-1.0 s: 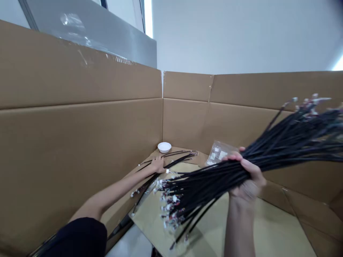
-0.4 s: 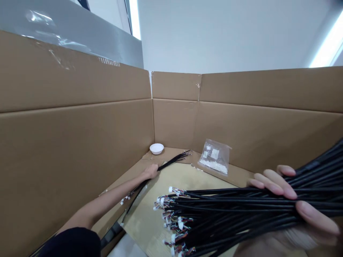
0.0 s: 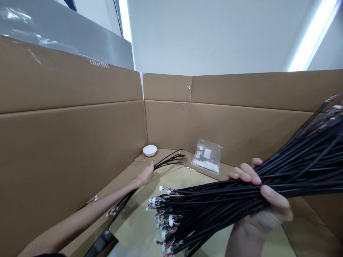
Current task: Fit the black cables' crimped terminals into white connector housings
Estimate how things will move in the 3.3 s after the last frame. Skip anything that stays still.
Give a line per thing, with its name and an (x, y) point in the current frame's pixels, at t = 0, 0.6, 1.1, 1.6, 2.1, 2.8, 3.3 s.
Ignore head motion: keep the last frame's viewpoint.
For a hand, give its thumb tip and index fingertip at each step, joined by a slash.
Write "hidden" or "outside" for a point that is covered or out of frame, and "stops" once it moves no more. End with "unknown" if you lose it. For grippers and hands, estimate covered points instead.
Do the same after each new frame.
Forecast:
large bundle of black cables: (252, 191) (219, 169) (222, 165) (217, 167) (205, 182) (153, 178) (151, 176)
left hand: (161, 172)/(158, 168) (223, 160)/(222, 156) (222, 163)/(219, 161) (212, 188)/(208, 162) (206, 206)/(199, 174) (146, 205)/(140, 188) (148, 189)/(141, 180)
right hand: (262, 189)/(257, 165) (225, 159)/(225, 152) (231, 156)/(228, 148) (213, 158)/(223, 149) (209, 169)/(215, 158) (162, 155)/(162, 157) (160, 155)/(158, 160)

